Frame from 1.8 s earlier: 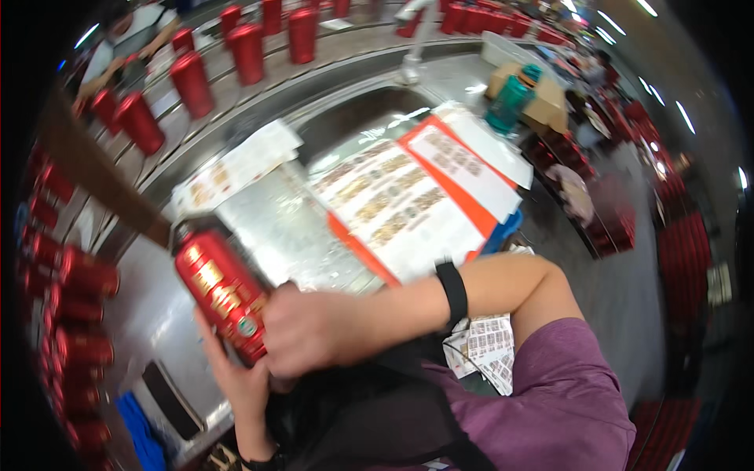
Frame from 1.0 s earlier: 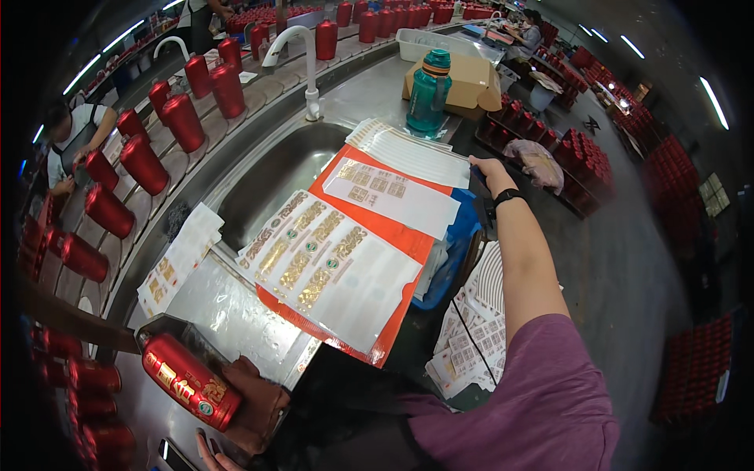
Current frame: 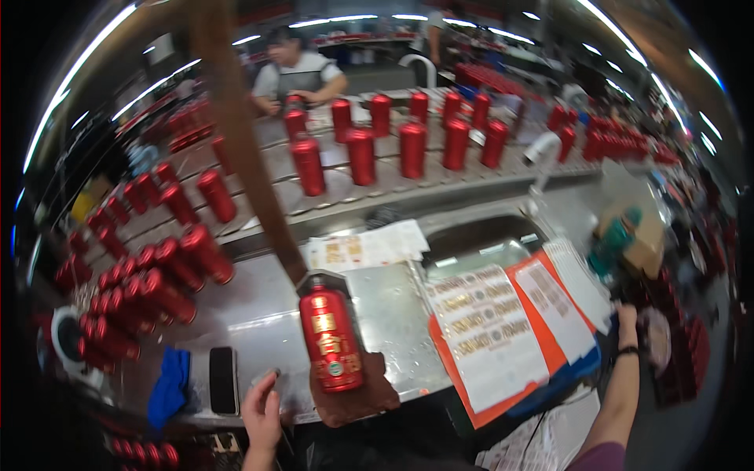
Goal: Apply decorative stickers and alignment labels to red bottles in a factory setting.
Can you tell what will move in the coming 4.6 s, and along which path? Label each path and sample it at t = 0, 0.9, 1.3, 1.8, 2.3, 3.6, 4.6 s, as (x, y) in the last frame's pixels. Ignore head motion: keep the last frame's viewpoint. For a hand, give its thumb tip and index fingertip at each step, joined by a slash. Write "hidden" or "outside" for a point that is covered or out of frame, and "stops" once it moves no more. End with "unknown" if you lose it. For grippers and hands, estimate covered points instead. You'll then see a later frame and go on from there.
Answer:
left hand: (275, 394)/(272, 376) (317, 347)/(303, 298) (289, 375)/(277, 335) (268, 366)/(264, 336) (250, 369)/(246, 336) (275, 364)/(263, 334) (261, 366)/(260, 344)

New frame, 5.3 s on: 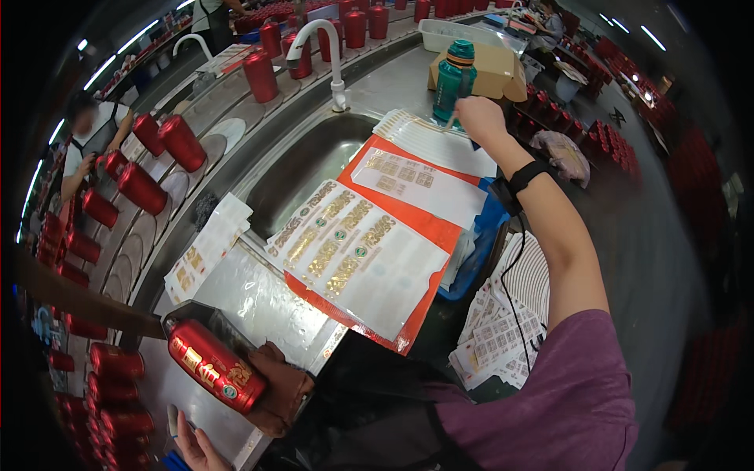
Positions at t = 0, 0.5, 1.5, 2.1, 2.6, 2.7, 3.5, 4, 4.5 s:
thin gold sticker strip: (451, 120) (305, 156) (245, 399) (218, 393) (224, 410) (237, 406) (260, 395) stops
blue plastic scraper: (417, 145) (329, 136) (274, 393) (284, 421) (271, 439) (273, 415) (308, 393) stops
left hand: (196, 430)/(183, 413) (205, 446)/(188, 431) (264, 410)/(252, 384) (229, 409)/(219, 402) (221, 420)/(207, 409) (232, 419)/(220, 410) (255, 406)/(253, 408) stops
right hand: (459, 115)/(462, 113) (291, 141)/(298, 142) (242, 403)/(238, 397) (245, 413)/(235, 404) (241, 410)/(234, 401) (253, 406)/(251, 399) (267, 386)/(274, 382) stops

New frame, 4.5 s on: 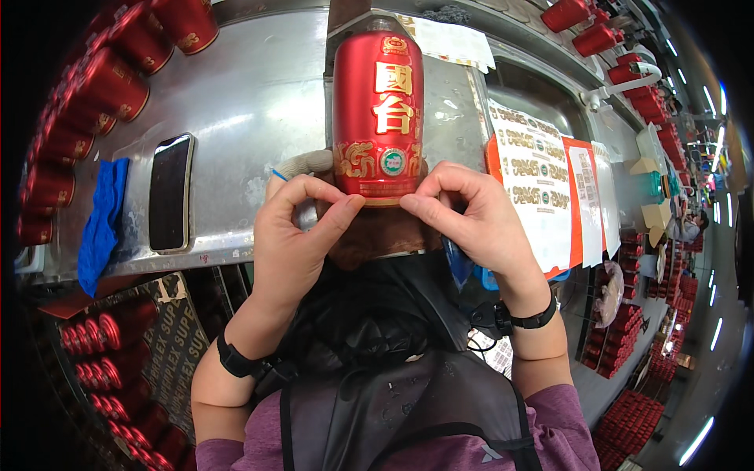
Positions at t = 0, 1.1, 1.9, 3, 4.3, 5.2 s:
red bottle with gold lettering: hidden (105, 420) (105, 420) (175, 381) (228, 375) (254, 369)
blue plastic scraper: (457, 261) (466, 240) hidden (449, 316) (198, 409) (356, 272)
left hand: (354, 206)/(341, 207) (379, 214)/(336, 151) (110, 371)/(95, 344) (107, 348)/(106, 312) (235, 460)/(215, 298) outside/(287, 307)
right hand: (406, 204)/(421, 211) (421, 197)/(431, 206) (453, 189)/(453, 162) (450, 302)/(426, 286) (270, 417)/(198, 437) (362, 337)/(329, 245)

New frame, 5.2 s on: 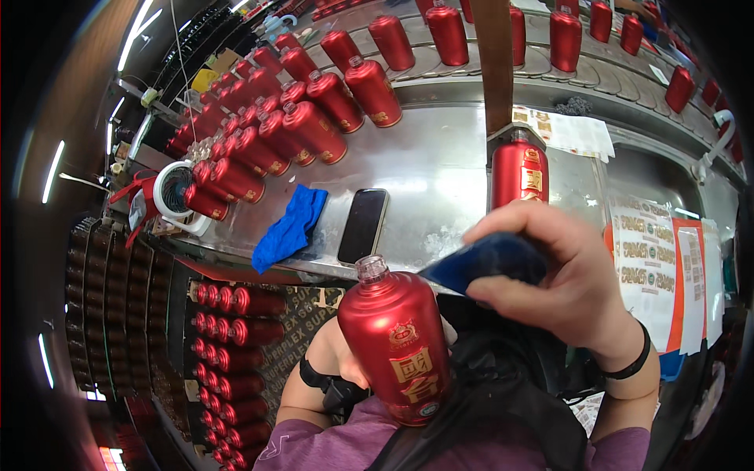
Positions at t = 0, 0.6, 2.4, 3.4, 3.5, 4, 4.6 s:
blue plastic scraper: (483, 265) (428, 301) (445, 305) (444, 284) (460, 269) (470, 282) (415, 336)
left hand: (357, 389)/(438, 309) (364, 386)/(439, 309) (370, 385)/(437, 313) (355, 364)/(424, 301) (361, 348)/(426, 304) (345, 380)/(425, 300) (391, 329)/(420, 295)
right hand: (479, 296)/(475, 252) (421, 321)/(419, 283) (447, 316)/(423, 293) (435, 296)/(433, 272) (453, 284)/(452, 254) (465, 297)/(465, 248) (411, 348)/(405, 319)

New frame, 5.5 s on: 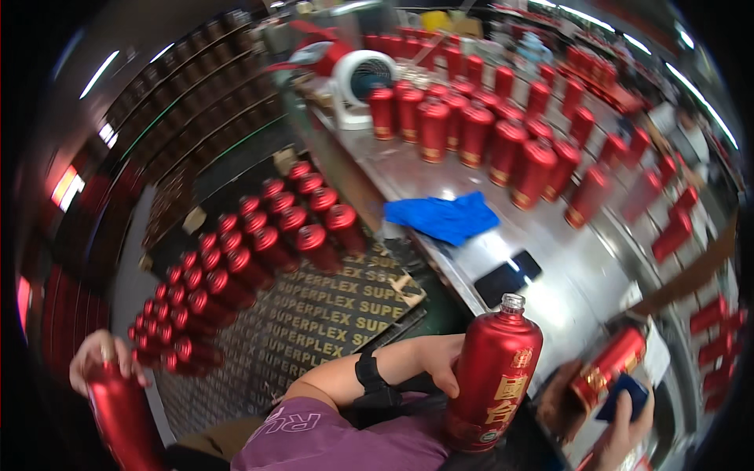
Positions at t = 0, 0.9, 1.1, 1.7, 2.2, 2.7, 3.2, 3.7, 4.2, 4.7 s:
red bottle with gold lettering: (495, 377) (323, 262) (288, 276) (285, 275) (283, 270) hidden hidden hidden hidden hidden
blue plastic scraper: (622, 398) (667, 440) (668, 438) (656, 443) (644, 443) (619, 439) (580, 436) (572, 436) (572, 437) (581, 440)
left hand: (450, 403)/(516, 371) (332, 282)/(323, 247) (299, 283)/(276, 260) (301, 276)/(267, 268) (281, 265)/(249, 264) (489, 339)/(508, 327) (536, 399)/(560, 391) (535, 399)/(563, 390) (544, 401)/(567, 404) (568, 402)/(604, 385)
right hand: (622, 396)/(624, 382) (665, 438)/(670, 425) (667, 438)/(674, 426) (657, 440)/(665, 432) (650, 439)/(663, 423) (640, 419)/(627, 418) (582, 412)/(599, 400) (577, 409)/(596, 401) (577, 408)/(590, 408) (581, 411)/(584, 415)

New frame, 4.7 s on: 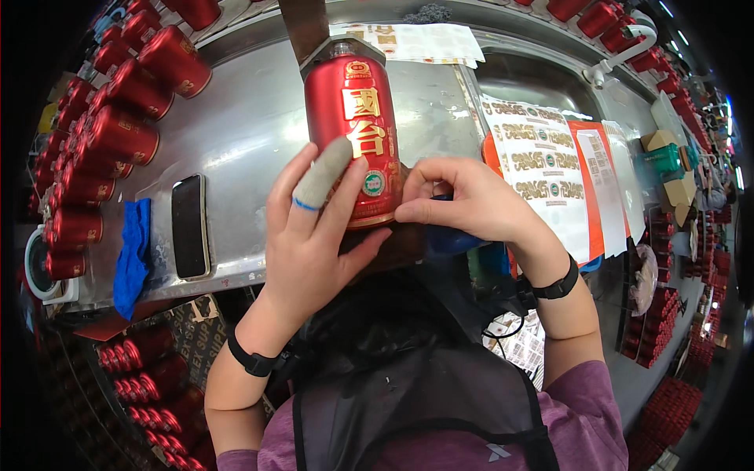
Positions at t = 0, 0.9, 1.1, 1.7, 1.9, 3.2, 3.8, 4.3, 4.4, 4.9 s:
blue plastic scraper: (452, 235) (447, 239) (447, 241) (443, 241) (441, 243) (448, 245) (438, 242) (436, 244) (437, 244) (445, 245)
left hand: (369, 231)/(369, 172) (366, 221)/(330, 150) (366, 220)/(329, 149) (356, 253)/(376, 238) (347, 255)/(368, 239) (359, 226)/(312, 157) (347, 259)/(366, 244) (351, 256)/(366, 238) (366, 253)/(385, 233) (366, 225)/(344, 153)

